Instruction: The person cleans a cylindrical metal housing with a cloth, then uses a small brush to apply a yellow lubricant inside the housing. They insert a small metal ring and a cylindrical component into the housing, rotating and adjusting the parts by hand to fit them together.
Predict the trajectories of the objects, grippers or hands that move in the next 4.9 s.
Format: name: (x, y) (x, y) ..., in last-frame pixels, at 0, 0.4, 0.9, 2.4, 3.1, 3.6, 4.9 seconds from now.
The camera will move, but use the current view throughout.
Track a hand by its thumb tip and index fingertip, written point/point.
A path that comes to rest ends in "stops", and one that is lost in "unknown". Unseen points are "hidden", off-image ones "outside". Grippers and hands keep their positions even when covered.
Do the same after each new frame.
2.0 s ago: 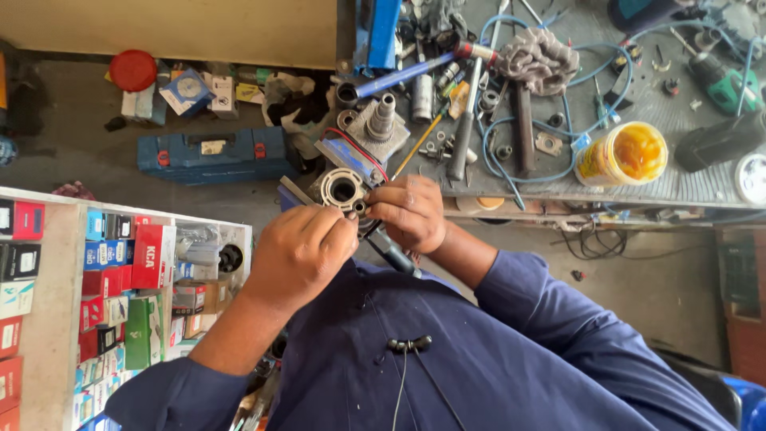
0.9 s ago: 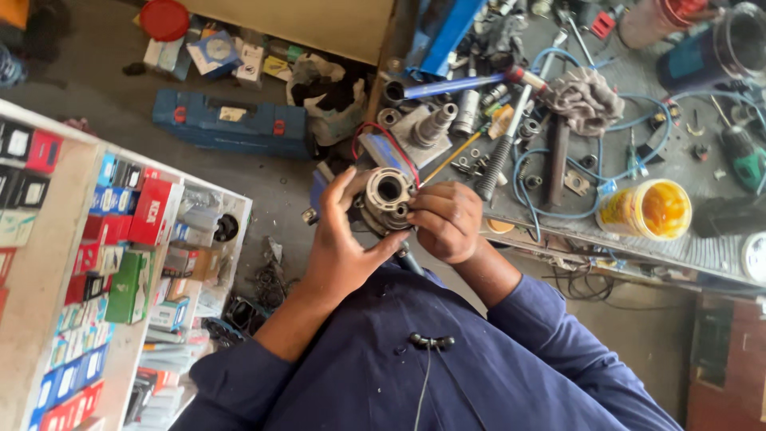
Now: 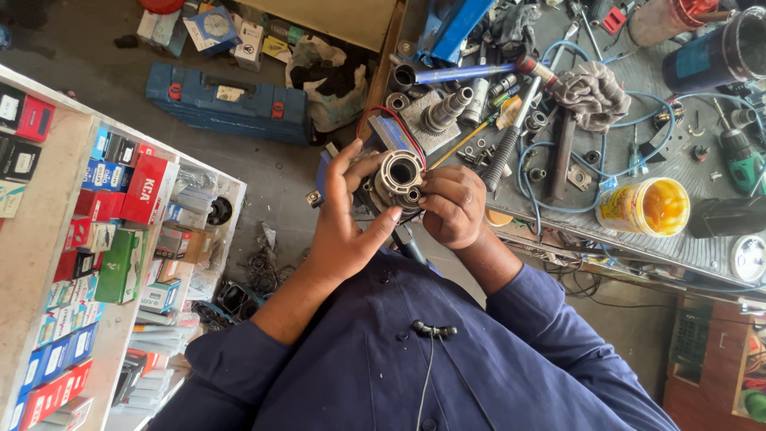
left hand: (399, 212)/(358, 143) (396, 212)/(367, 148) (391, 214)/(378, 150) (397, 208)/(383, 149) (400, 217)/(387, 147) (399, 216)/(387, 146) (391, 204)/(383, 156)
right hand: (423, 188)/(427, 197) (419, 197)/(423, 204) (420, 197)/(421, 202) (402, 214)/(423, 183) (422, 199)/(420, 194) (430, 197)/(419, 190) (414, 204)/(417, 189)

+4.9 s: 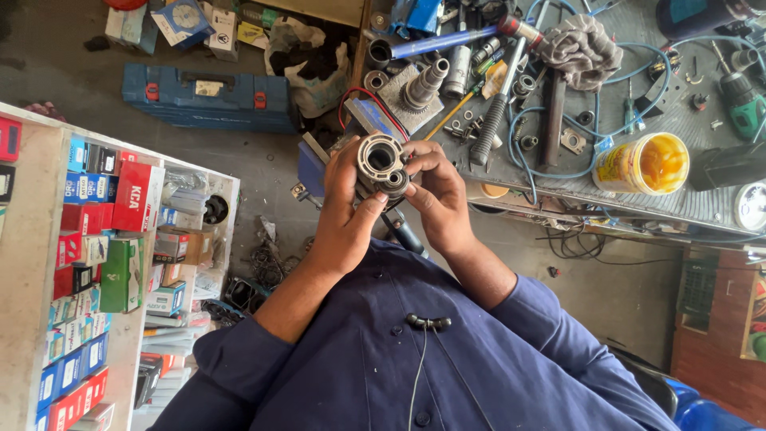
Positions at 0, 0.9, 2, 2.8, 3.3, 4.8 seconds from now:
cylindrical metal housing with handle: (381, 169) (380, 171) (382, 166) (391, 158) (389, 164) (323, 174)
cylindrical metal gear shaft: (394, 181) (391, 183) (395, 179) (398, 175) (468, 191) outside
left hand: (383, 194)/(369, 144) (380, 198)/(367, 145) (395, 200)/(371, 142) (395, 194)/(368, 139) (406, 199)/(372, 139) (358, 182)/(313, 140)
right hand: (406, 190)/(408, 175) (405, 185)/(412, 151) (402, 193)/(409, 159) (389, 188)/(423, 157) (484, 198)/(481, 179) outside

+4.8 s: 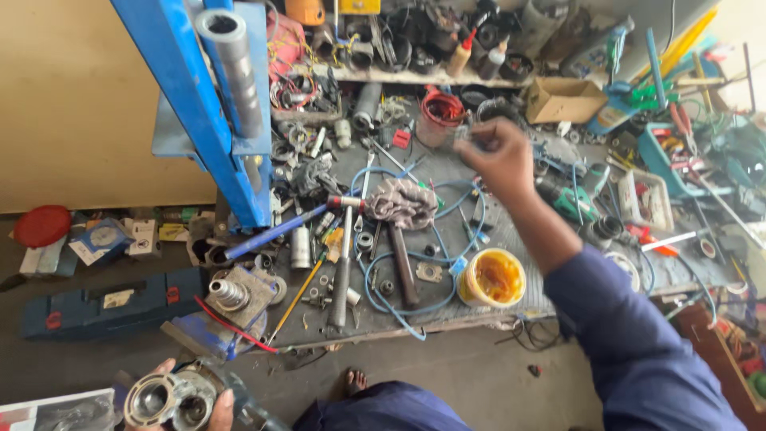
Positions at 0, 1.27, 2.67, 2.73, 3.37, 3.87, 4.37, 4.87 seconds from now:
cylindrical metal housing with handle: (180, 397) (173, 417) (204, 371) (204, 371) (192, 376) (177, 390) (181, 406) (181, 406)
grey striped cloth: (401, 202) (401, 202) outside outside (219, 402) (226, 411) (295, 394) outside
cylindrical metal gear shaft: (464, 139) (426, 45) hidden hidden hidden hidden hidden hidden
left hand: (225, 391)/(164, 366) (223, 400)/(169, 375) outside outside outside outside outside outside
right hand: (454, 143)/(470, 130) (410, 74)/(403, 43) outside outside/(306, 429) (213, 376)/(221, 345) (217, 380)/(213, 342) (333, 368)/(347, 359) outside/(369, 419)

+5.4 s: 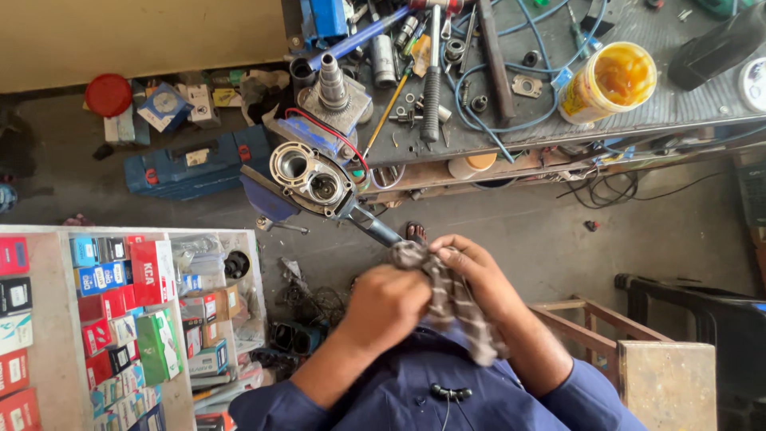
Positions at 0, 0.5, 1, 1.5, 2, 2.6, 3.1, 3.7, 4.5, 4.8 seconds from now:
grey striped cloth: (448, 293) (365, 307) (288, 274) (302, 218) (297, 220) (420, 208) (445, 189) outside outside outside
yellow-backed sandpaper piece: (420, 55) (420, 55) (420, 55) (420, 55) (420, 55) (420, 55) (420, 55) hidden hidden (422, 177)
left hand: (428, 296)/(425, 290) (374, 279)/(371, 266) (321, 244)/(298, 240) (304, 190)/(287, 185) (293, 205)/(289, 203) (411, 200)/(415, 192) (457, 178)/(433, 179) (427, 34)/(424, 40) (455, 89)/(447, 82) (427, 203)/(411, 185)
right hand: (447, 249)/(433, 248) (418, 354)/(352, 300) (402, 321)/(365, 271) (425, 227)/(398, 207) (428, 215)/(400, 196) (447, 215)/(414, 155) (463, 182)/(453, 169) (519, 28)/outside (484, 100)/(486, 77) (433, 179)/(429, 166)

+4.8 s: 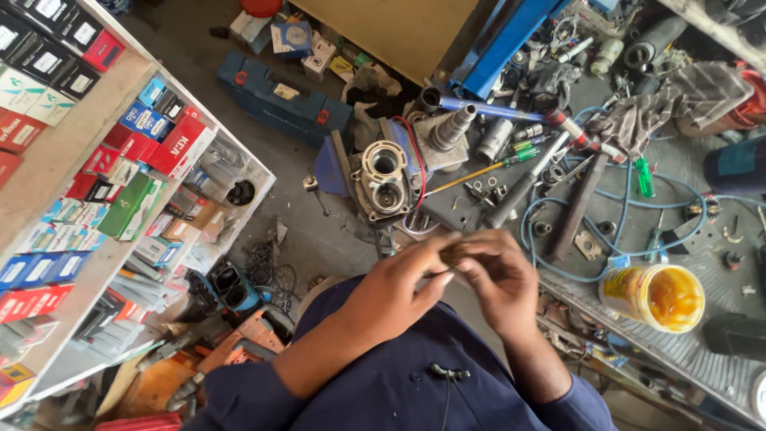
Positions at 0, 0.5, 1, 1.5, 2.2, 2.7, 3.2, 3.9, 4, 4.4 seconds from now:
yellow-backed sandpaper piece: (452, 254) (353, 283) (360, 218) (366, 231) (366, 241) (368, 234) (366, 230) (349, 238) (355, 239) (376, 231)
left hand: (447, 280)/(446, 256) (336, 278)/(353, 256) (357, 213)/(374, 192) (357, 234)/(373, 192) (353, 238)/(372, 198) (354, 233)/(373, 194) (356, 232)/(371, 203) (343, 236)/(366, 206) (350, 235)/(375, 205) (365, 230)/(383, 205)
right hand: (462, 264)/(468, 251) (373, 280)/(380, 265) (377, 236)/(415, 168) (362, 218)/(381, 162) (363, 209)/(378, 165) (359, 221)/(380, 167) (355, 224)/(382, 163) (351, 225)/(378, 160) (353, 224)/(379, 160) (360, 216)/(380, 160)

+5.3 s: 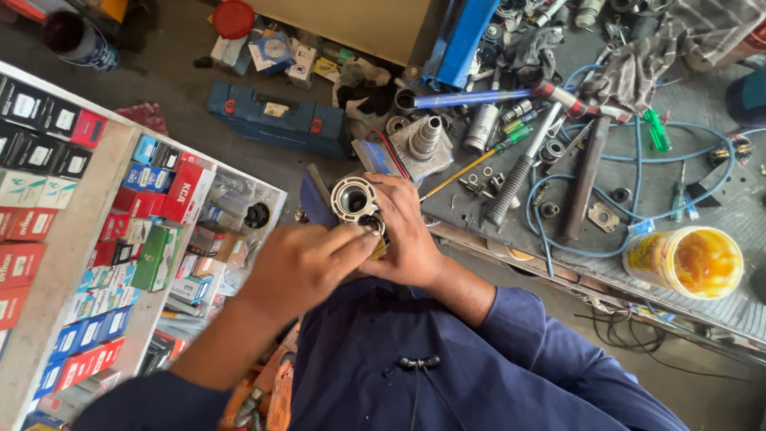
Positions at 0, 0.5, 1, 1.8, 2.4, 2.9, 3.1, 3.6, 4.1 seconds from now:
yellow-backed sandpaper piece: (377, 248) (381, 251) (385, 248) (382, 247) (392, 239) (390, 235) (387, 237) (394, 231) (317, 259)
left hand: (361, 253)/(374, 233) (363, 250)/(375, 232) (368, 247)/(378, 235) (372, 251)/(379, 240) (380, 252)/(381, 238) (382, 250)/(379, 232) (376, 251)/(375, 234) (386, 242)/(379, 224) (326, 264)/(322, 255)
right hand: (356, 253)/(365, 187) (353, 260)/(367, 189) (352, 252)/(369, 189) (352, 250)/(366, 194) (356, 238)/(364, 190) (352, 242)/(361, 196) (354, 240)/(367, 189) (360, 238)/(365, 197) (355, 250)/(379, 196)

